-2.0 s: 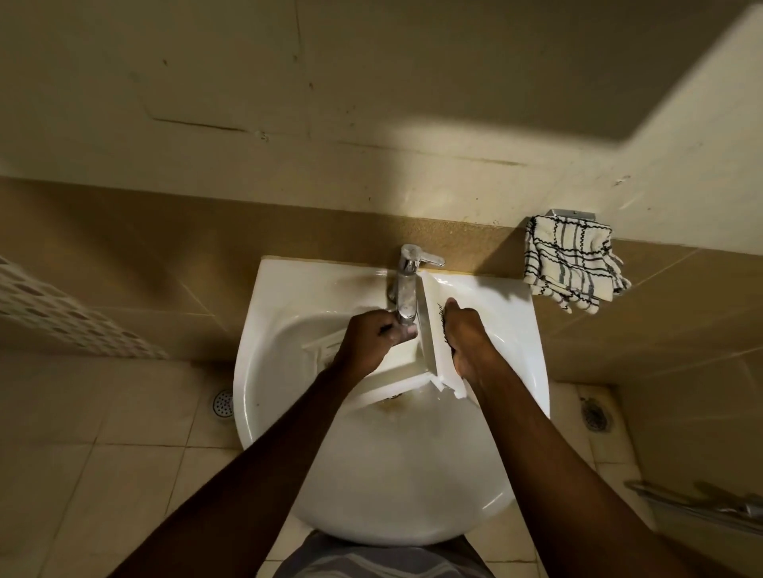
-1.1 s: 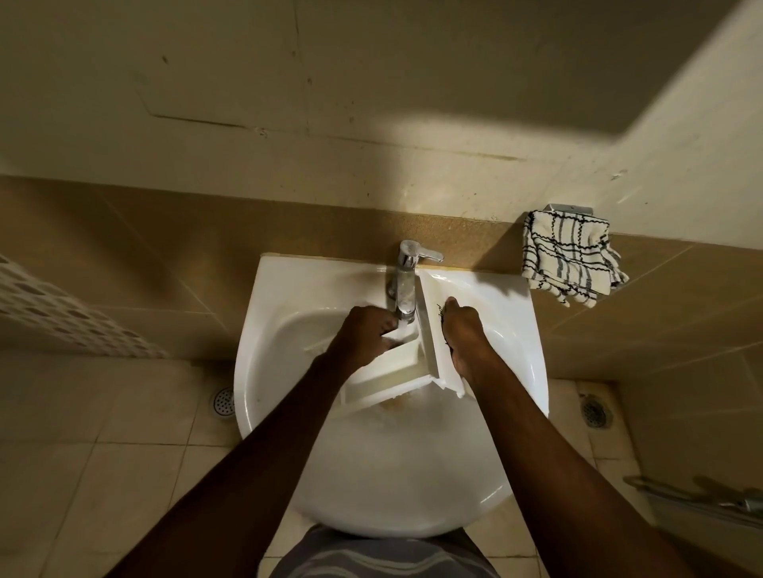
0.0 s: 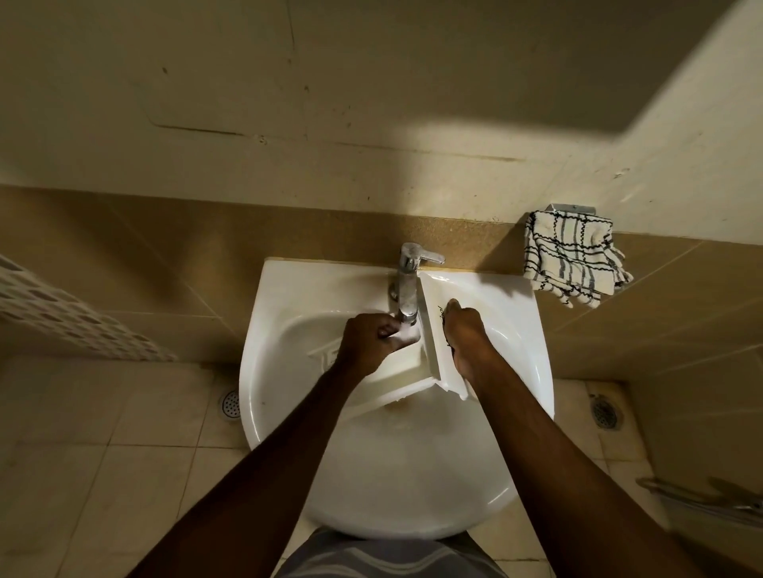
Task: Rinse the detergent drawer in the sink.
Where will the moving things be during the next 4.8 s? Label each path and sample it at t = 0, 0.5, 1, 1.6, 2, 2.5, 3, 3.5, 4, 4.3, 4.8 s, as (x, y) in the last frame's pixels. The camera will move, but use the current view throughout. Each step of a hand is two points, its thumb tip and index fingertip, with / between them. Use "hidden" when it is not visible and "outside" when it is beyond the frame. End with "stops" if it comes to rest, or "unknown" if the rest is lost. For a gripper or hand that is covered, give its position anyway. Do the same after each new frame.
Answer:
left hand: (407, 344)/(391, 342) (404, 344)/(387, 344) (395, 348)/(385, 343) (381, 348)/(373, 344) (374, 352)/(368, 349) (369, 354)/(370, 349) (377, 351)/(371, 347) (390, 347)/(377, 347) (373, 346)/(378, 347) (378, 353)/(378, 342) (399, 347)/(372, 356)

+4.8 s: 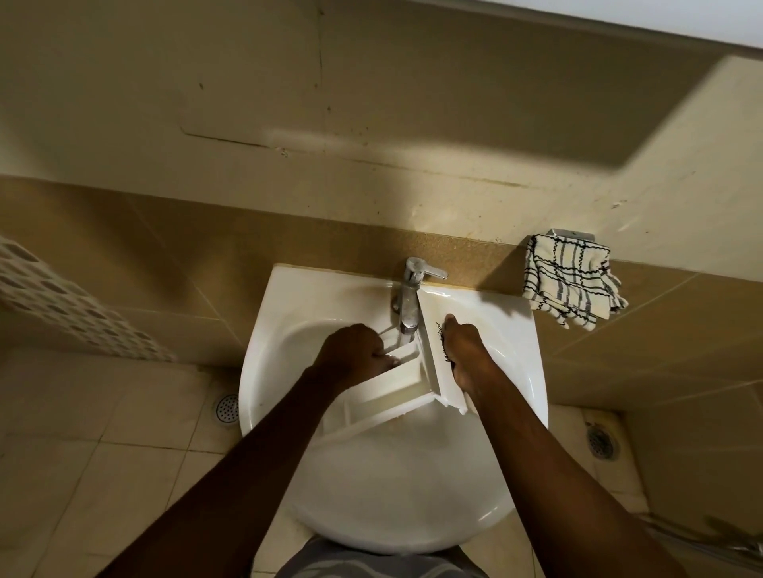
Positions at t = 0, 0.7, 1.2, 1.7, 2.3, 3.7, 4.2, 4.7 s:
white plastic detergent drawer: (387, 379) (420, 379) (410, 376) (401, 376) (409, 380) (419, 375) stops
left hand: (398, 358)/(371, 365) (408, 350)/(379, 359) (423, 342)/(401, 356) (425, 347)/(404, 350) (399, 354)/(385, 354) (390, 346)/(392, 336) (460, 287)/(453, 279) (448, 304)/(432, 307)
right hand: (450, 315)/(438, 331) (493, 329)/(470, 342) (478, 328)/(456, 341) (475, 329)/(453, 341) (483, 333)/(462, 344) (499, 334)/(473, 346) stops

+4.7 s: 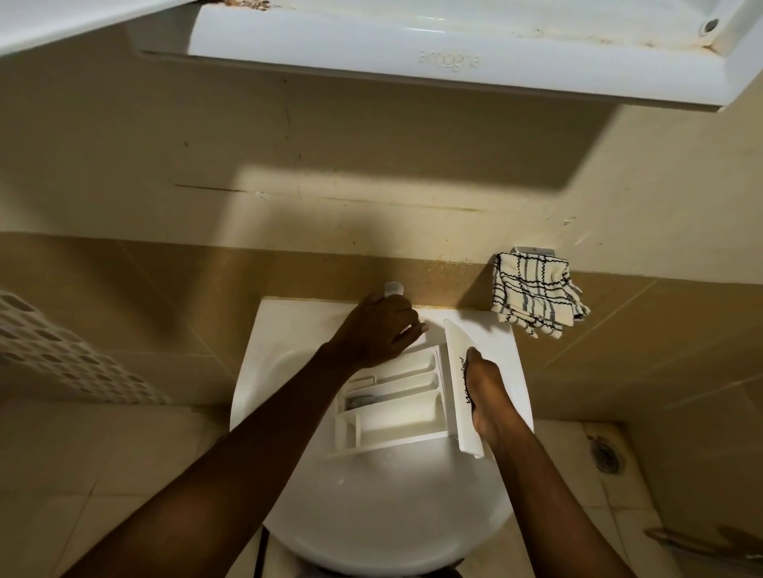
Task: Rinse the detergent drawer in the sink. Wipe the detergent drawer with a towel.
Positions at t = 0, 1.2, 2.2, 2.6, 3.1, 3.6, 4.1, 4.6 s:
white plastic detergent drawer: (404, 398) (424, 371) (411, 412) (416, 411) (408, 406) (371, 418) (379, 423) (378, 419)
black-and-white checked towel: (535, 292) (535, 292) (535, 292) (535, 292) (532, 293) (499, 349) (496, 384) (500, 388)
left hand: (424, 322)/(411, 326) (389, 380)/(386, 361) (447, 402)/(418, 411) (444, 394)/(420, 406) (439, 391)/(416, 402) (394, 396)/(374, 421) (406, 401)/(383, 425) (402, 394)/(380, 422)
right hand: (473, 352)/(452, 364) (491, 365)/(500, 358) (472, 395)/(464, 391) (509, 303)/(517, 284) (523, 324)/(496, 277) (535, 331)/(495, 320) (500, 370)/(483, 359) (501, 374)/(489, 365)

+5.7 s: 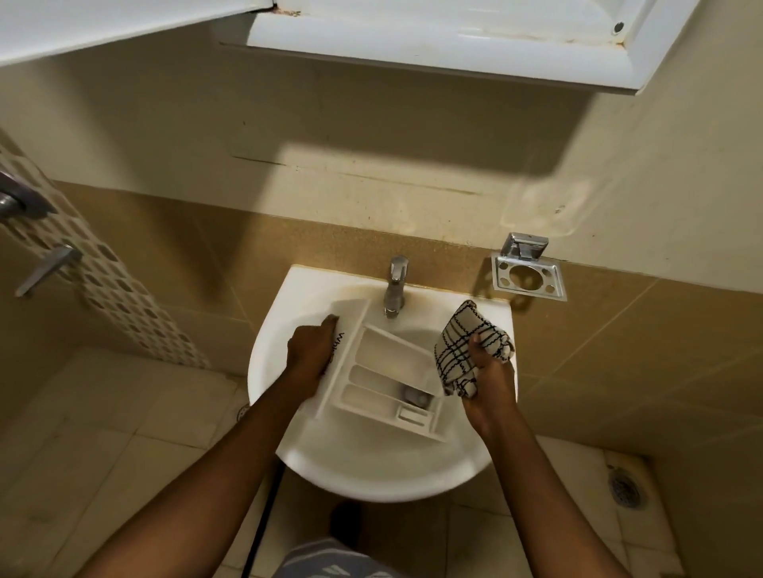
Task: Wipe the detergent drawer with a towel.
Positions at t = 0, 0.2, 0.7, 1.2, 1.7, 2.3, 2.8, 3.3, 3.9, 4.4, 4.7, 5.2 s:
white plastic detergent drawer: (380, 378) (382, 377) (392, 382) stops
black-and-white checked towel: (469, 347) (444, 350) (380, 364) (384, 355) (381, 351) (427, 356) (418, 351) (376, 335) (393, 352) (373, 356) (371, 371) (368, 388)
left hand: (333, 314)/(338, 343) (330, 322)/(338, 345) (343, 333)/(358, 354) (341, 333)/(351, 357) (342, 333)/(353, 358) (340, 332)/(347, 355) (346, 339)/(355, 357) stops
right hand: (470, 340)/(468, 331) (448, 346)/(450, 335) (374, 387)/(368, 356) (373, 355)/(381, 358) (377, 352)/(384, 354) (437, 354)/(437, 348) (416, 372)/(422, 343) (366, 355)/(367, 324) (403, 348)/(402, 350) (377, 389)/(366, 346) (371, 409)/(357, 356) (375, 423)/(349, 382)

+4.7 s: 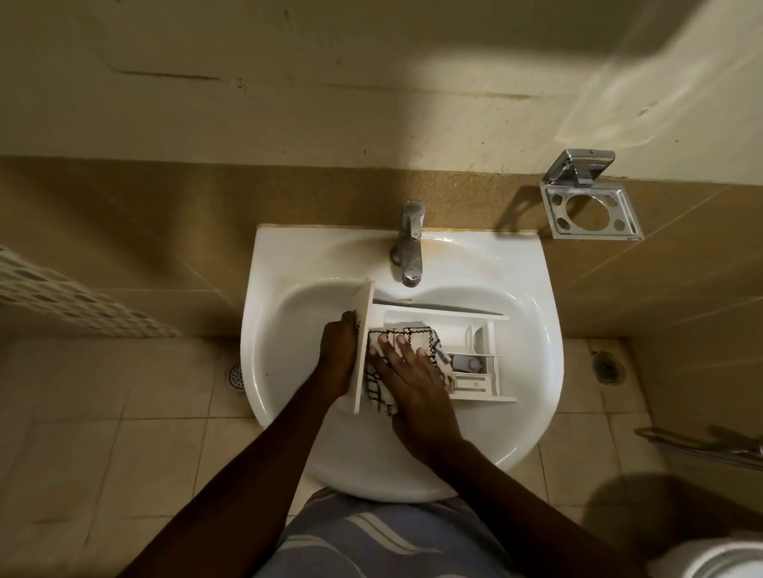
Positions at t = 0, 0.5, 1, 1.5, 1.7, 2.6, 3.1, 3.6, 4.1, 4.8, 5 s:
black-and-white checked towel: (404, 364) (404, 383) (400, 382) (401, 359) (424, 381) (404, 330) (424, 365) (400, 370) (394, 360) (431, 359) (406, 387)
right hand: (406, 399)/(379, 343) (416, 416)/(375, 375) (407, 409)/(377, 381) (399, 399)/(370, 348) (426, 408)/(408, 377) (408, 323)/(404, 330) (438, 410)/(417, 362) (397, 384)/(402, 362) (392, 363)/(398, 364) (423, 353)/(417, 352) (410, 426)/(401, 384)

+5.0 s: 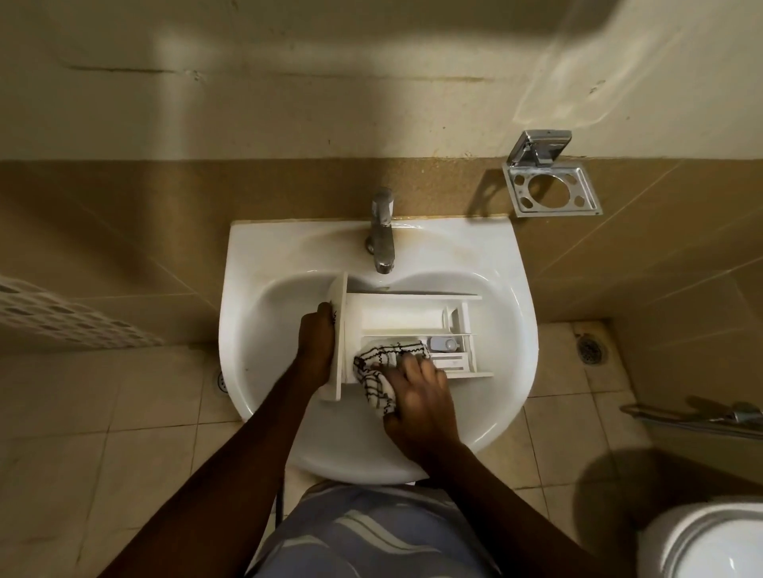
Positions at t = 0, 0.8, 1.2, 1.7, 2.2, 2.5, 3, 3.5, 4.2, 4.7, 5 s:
white plastic detergent drawer: (401, 336) (402, 338) (405, 329) (386, 323) (372, 335) (406, 339) (395, 348) (385, 339) (401, 321) (377, 350) (388, 350)
black-and-white checked towel: (385, 371) (413, 367) (377, 359) (436, 338) (444, 318) (362, 339) (466, 289) (419, 289) (469, 295) (453, 342) (384, 346)
left hand: (329, 310)/(345, 323) (329, 310)/(346, 324) (328, 312)/(345, 320) (317, 315)/(332, 310) (301, 318)/(321, 321) (327, 316)/(346, 325) (325, 305)/(336, 324) (330, 284)/(349, 308) (321, 295)/(335, 319) (304, 305)/(338, 319) (322, 320)/(338, 328)
right hand: (390, 408)/(381, 369) (414, 377)/(417, 366) (373, 377)/(373, 338) (419, 362)/(422, 310) (435, 315)/(424, 307) (355, 374)/(341, 314) (462, 288)/(450, 274) (406, 284)/(416, 296) (459, 295)/(470, 293) (456, 370)/(449, 325) (374, 375)/(367, 328)

